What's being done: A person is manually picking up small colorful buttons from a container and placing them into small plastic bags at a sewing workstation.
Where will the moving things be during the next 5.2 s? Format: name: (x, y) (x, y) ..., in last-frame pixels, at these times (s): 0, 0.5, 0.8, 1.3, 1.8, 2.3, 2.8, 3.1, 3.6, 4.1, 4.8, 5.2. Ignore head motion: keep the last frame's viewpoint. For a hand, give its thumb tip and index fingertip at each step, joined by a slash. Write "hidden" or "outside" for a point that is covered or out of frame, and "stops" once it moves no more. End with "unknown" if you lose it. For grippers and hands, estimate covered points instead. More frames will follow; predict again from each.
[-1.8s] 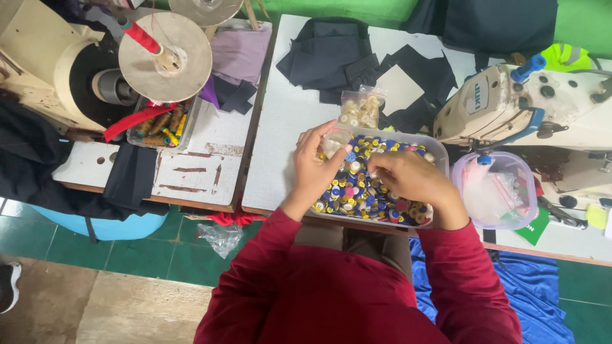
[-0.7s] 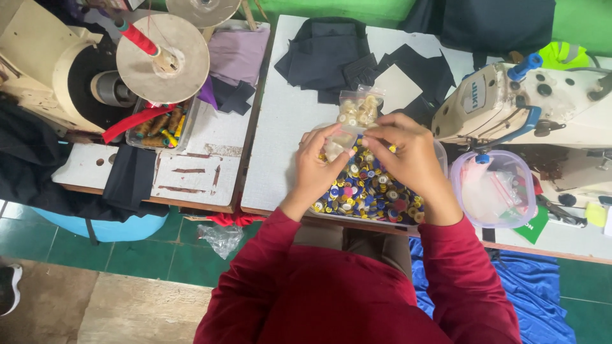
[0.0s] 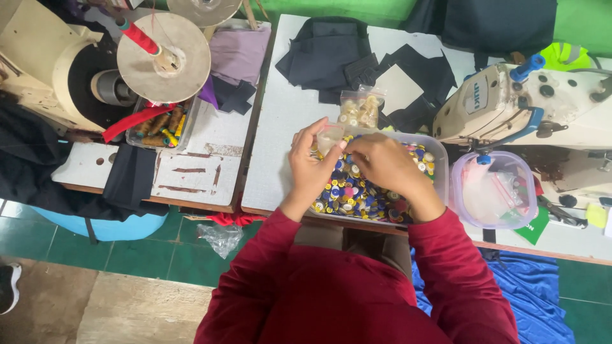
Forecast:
small clear zip bag of cream buttons: (329, 140) (330, 140) (330, 140) (331, 139) (340, 146) (337, 144) (341, 146) (334, 142) (330, 140) (342, 151) (340, 146) (334, 145)
left hand: (343, 144)/(327, 120) (346, 145)/(329, 120) (345, 145)/(328, 121) (346, 146)/(330, 121) (358, 153)/(344, 125) (352, 150)/(339, 124) (357, 155)/(345, 127) (347, 148)/(335, 123) (346, 145)/(330, 121) (357, 158)/(352, 130) (355, 151)/(345, 125) (350, 148)/(337, 123)
right hand: (353, 157)/(349, 154) (359, 166)/(357, 156) (362, 162)/(350, 158) (362, 175)/(346, 170) (356, 135)/(356, 129) (367, 174)/(363, 167) (362, 143)/(365, 136) (366, 144)/(365, 141) (366, 167)/(358, 164) (359, 151)/(360, 139) (373, 166)/(381, 162) (348, 180)/(343, 174)

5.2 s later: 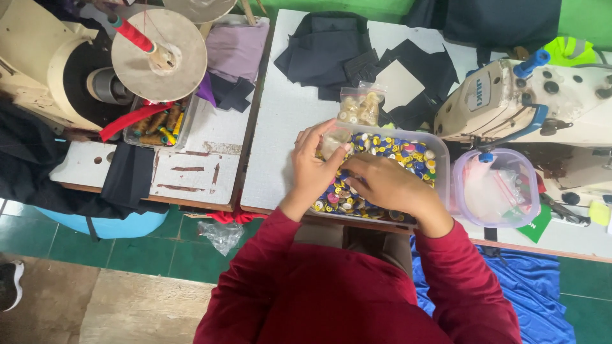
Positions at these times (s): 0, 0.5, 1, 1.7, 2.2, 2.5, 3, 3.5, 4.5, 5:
small clear zip bag of cream buttons: (333, 142) (332, 141) (333, 140) (332, 140) (333, 141) (340, 142) (341, 144) (335, 137) (338, 146) (350, 152)
small white button: hidden hidden hidden hidden hidden (372, 150) (351, 138) hidden hidden hidden
left hand: (349, 146)/(335, 120) (347, 143)/(333, 118) (349, 144)/(335, 119) (348, 145)/(333, 119) (349, 145)/(335, 119) (354, 150)/(341, 121) (351, 153)/(345, 122) (349, 147)/(333, 116) (353, 153)/(341, 120) (345, 143)/(346, 138)
right hand: (347, 178)/(342, 172) (347, 199)/(337, 194) (358, 174)/(353, 171) (365, 163)/(362, 158) (364, 183)/(363, 178) (375, 151)/(376, 149) (356, 142)/(351, 133) (384, 146)/(377, 144) (351, 154)/(354, 132) (362, 141)/(360, 137)

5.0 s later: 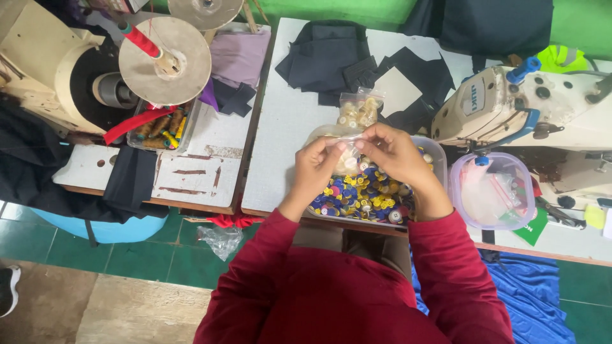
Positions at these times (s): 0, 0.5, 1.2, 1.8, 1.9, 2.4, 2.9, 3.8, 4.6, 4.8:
small clear zip bag of cream buttons: (349, 157) (355, 159) (355, 159) (358, 160) (359, 160) (376, 89) (368, 105) (373, 100) stops
small clear zip bag with red strip: hidden hidden hidden hidden hidden hidden hidden hidden (411, 168) (377, 152)
left hand: (344, 148)/(345, 143) (347, 152)/(344, 149) (347, 149)/(344, 147) (352, 155)/(346, 154) (351, 155)/(345, 154) (351, 146)/(343, 139) (349, 147)/(344, 141) (360, 149)/(355, 145) (366, 155)/(363, 140) (360, 149)/(367, 143)
right hand: (360, 146)/(358, 142) (361, 148)/(362, 149) (365, 146)/(362, 143) (367, 150)/(368, 148) (367, 147)/(368, 146) (390, 88)/(392, 91) (376, 110)/(376, 96) (481, 200)/(485, 189) (431, 160)/(424, 144) (396, 133)/(390, 115)

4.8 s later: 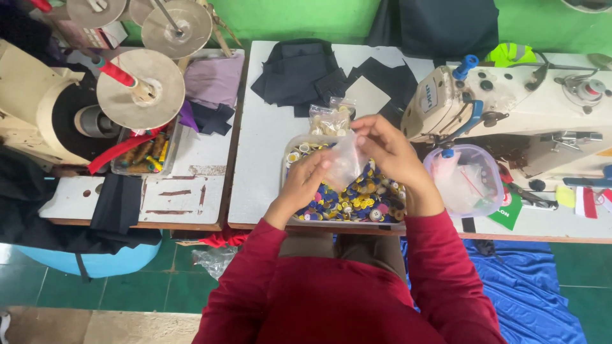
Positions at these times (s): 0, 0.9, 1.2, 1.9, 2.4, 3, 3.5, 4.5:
small clear zip bag with red strip: (344, 161) (325, 167) (326, 166) (327, 169) (325, 166) (326, 159) (323, 164) (317, 158)
left hand: (328, 159)/(336, 152) (324, 163)/(325, 158) (325, 162)/(328, 161) (329, 164)/(323, 166) (333, 166)/(325, 159) (337, 176)/(326, 138) (343, 181)/(323, 136) (333, 167)/(319, 139)
right hand: (359, 141)/(351, 126) (328, 167)/(327, 159) (328, 165)/(327, 156) (330, 168)/(329, 165) (338, 159)/(333, 163) (329, 168)/(330, 161) (326, 166)/(316, 155) (341, 154)/(344, 146)

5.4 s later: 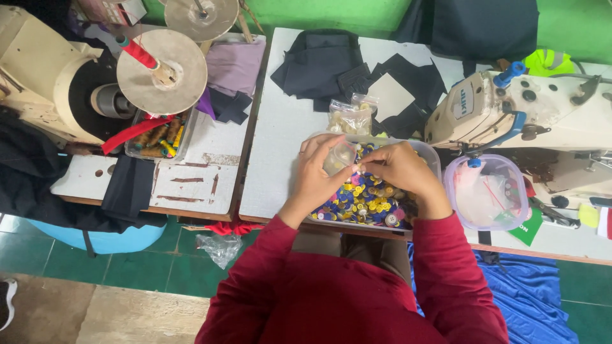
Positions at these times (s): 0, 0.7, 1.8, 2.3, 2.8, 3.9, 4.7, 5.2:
left hand: (358, 166)/(345, 136) (358, 165)/(345, 134) (351, 159)/(332, 130) (350, 157)/(330, 129) (358, 165)/(343, 135) stops
right hand: (363, 167)/(359, 162) (375, 170)/(366, 160) (352, 152)/(349, 151) (358, 154)/(354, 154) (367, 139)/(374, 136) (368, 165)/(369, 161) (358, 181)/(353, 172) (367, 159)/(359, 151)

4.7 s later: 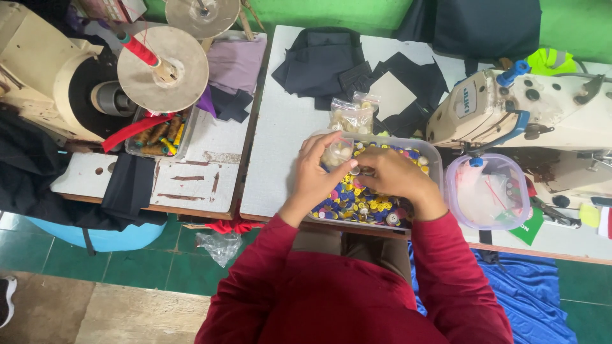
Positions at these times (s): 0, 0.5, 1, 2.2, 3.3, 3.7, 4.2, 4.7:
small clear zip bag with red strip: (337, 153) (337, 153) (338, 152) (332, 147) (334, 150) (338, 151) (316, 141) (320, 142)
left hand: (358, 163)/(341, 131) (358, 162)/(341, 130) (358, 163)/(342, 131) (350, 155)/(332, 127) (355, 159)/(338, 129) (358, 163)/(342, 131) (327, 145)/(304, 118) (337, 147)/(315, 121)
right hand: (359, 180)/(354, 170) (369, 158)/(360, 149) (372, 170)/(368, 168) (377, 132)/(371, 126) (375, 154)/(373, 151) (356, 149)/(353, 138) (343, 162)/(336, 160) (349, 160)/(351, 159)

